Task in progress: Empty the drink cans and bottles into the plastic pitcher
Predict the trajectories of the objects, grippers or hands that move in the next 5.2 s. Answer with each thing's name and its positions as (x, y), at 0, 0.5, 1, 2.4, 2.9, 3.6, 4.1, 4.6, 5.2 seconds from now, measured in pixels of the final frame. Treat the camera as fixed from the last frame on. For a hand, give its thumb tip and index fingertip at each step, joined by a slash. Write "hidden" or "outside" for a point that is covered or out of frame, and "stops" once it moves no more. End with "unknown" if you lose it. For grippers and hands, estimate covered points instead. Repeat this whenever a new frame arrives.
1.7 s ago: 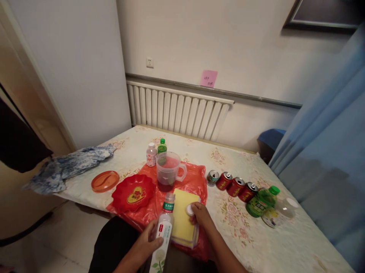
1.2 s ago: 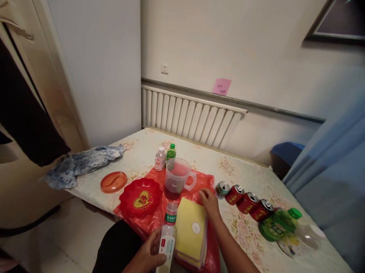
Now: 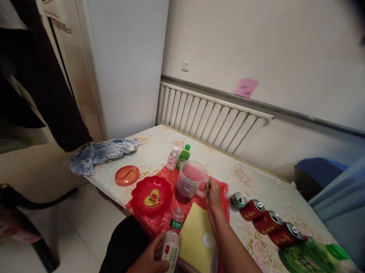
clear bottle with white label and green neck band: (172, 247) (171, 252) (182, 259) outside (201, 272) stops
clear plastic pitcher: (190, 180) (199, 175) (234, 205) outside outside outside outside outside outside
left hand: (166, 266)/(173, 233) (168, 270)/(173, 236) outside/(183, 239) outside/(201, 255) outside/(199, 253) outside/(199, 252) outside/(198, 251) outside/(198, 252) outside/(197, 254)
right hand: (210, 177)/(209, 187) (224, 173)/(222, 182) (268, 191)/(272, 211) (319, 245)/outside (311, 243)/outside (299, 240)/(340, 269) (297, 240)/(338, 269) (296, 240)/(338, 268) (294, 240)/(335, 268)

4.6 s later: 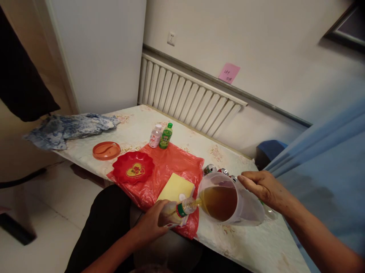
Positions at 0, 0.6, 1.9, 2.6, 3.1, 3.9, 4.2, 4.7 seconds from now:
clear bottle with white label and green neck band: (173, 214) (172, 214) (164, 211) (154, 208) (155, 210) (162, 215) (167, 216) (171, 219)
white bottle cap: (182, 197) (182, 197) (182, 197) (182, 197) (182, 197) (186, 197) (193, 200) (193, 204)
clear plastic pitcher: (226, 200) (225, 199) (198, 172) (169, 157) stops
left hand: (168, 226)/(172, 203) (168, 226)/(172, 204) (161, 225)/(166, 202) (156, 222)/(159, 202) (153, 224)/(158, 202) (156, 232)/(163, 205) (162, 232)/(167, 206) (171, 234)/(175, 211)
right hand: (236, 176)/(255, 188) (234, 177)/(253, 188) (220, 157)/(222, 170) (188, 154)/(187, 160) unknown

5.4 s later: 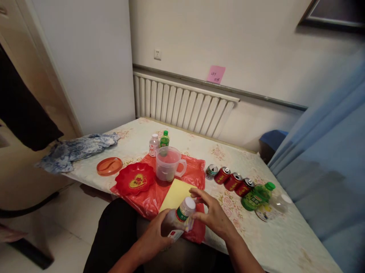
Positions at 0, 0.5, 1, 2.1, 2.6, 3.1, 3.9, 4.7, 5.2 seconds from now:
clear bottle with white label and green neck band: (177, 223) (199, 207) (225, 192) (242, 188) (240, 189) (241, 190) (241, 191) (246, 199) (249, 200)
white bottle cap: (189, 204) (211, 186) (234, 174) (251, 177) (249, 178) (250, 179) (251, 180) (259, 188) (262, 191)
left hand: (171, 240)/(176, 213) (197, 218)/(200, 196) (226, 198)/(224, 184) (242, 195)/(238, 182) (235, 199)/(235, 192) unknown
right hand: (192, 215)/(190, 192) (232, 216)/(229, 211) (244, 220)/(239, 218) (244, 219)/(241, 219) (244, 219)/(240, 219) (244, 219)/(241, 219) (244, 219)/(240, 218) (248, 220)/(250, 208) (250, 220)/(253, 213)

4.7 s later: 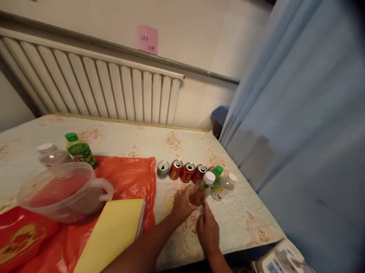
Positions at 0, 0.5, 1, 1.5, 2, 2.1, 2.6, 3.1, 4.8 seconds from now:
clear bottle with white label and green neck band: (201, 191) (202, 192) (204, 194) (201, 196) (196, 187) (196, 185) (198, 179) (198, 179) hidden
white bottle cap: (210, 177) (212, 180) (215, 182) (210, 184) (203, 173) (203, 172) (203, 166) (204, 166) hidden
right hand: (204, 216)/(205, 200) (206, 215)/(208, 204) (205, 215)/(209, 204) (204, 216)/(206, 203) (203, 216)/(203, 201) (202, 216)/(203, 201) (202, 216)/(202, 201) (202, 216)/(202, 202) (83, 150)/(81, 142)

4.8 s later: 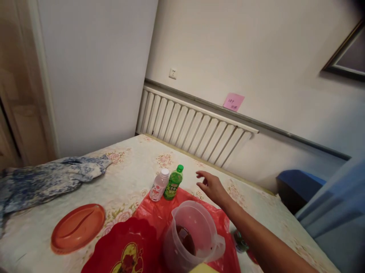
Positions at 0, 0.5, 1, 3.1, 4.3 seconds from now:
clear plastic pitcher: (190, 237) (190, 237) (190, 237) (187, 236) (283, 262)
green tea bottle: (173, 184) (174, 187) (241, 218) hidden (205, 261)
green bottle cap: (180, 168) (181, 174) (263, 205) hidden outside
right hand: (199, 183)/(196, 174) (181, 177)/(178, 173) (258, 206)/(253, 203) (216, 240)/(213, 251) (331, 242)/outside

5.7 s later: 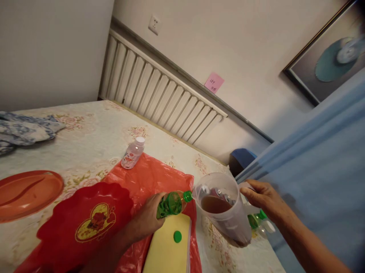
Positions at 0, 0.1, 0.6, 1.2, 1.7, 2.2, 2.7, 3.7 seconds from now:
right hand: (240, 187)/(250, 198) (239, 186)/(250, 197) (235, 187)/(248, 196) (234, 185)/(245, 195) stops

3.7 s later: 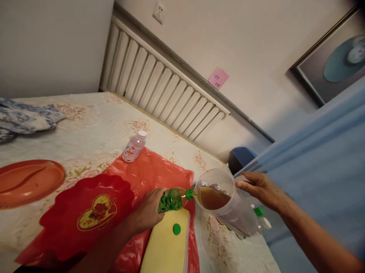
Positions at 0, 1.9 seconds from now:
clear plastic pitcher: (225, 201) (217, 195)
left hand: (161, 208)/(170, 195) (168, 216)/(171, 196)
right hand: (234, 181)/(245, 191) (243, 175)/(249, 191)

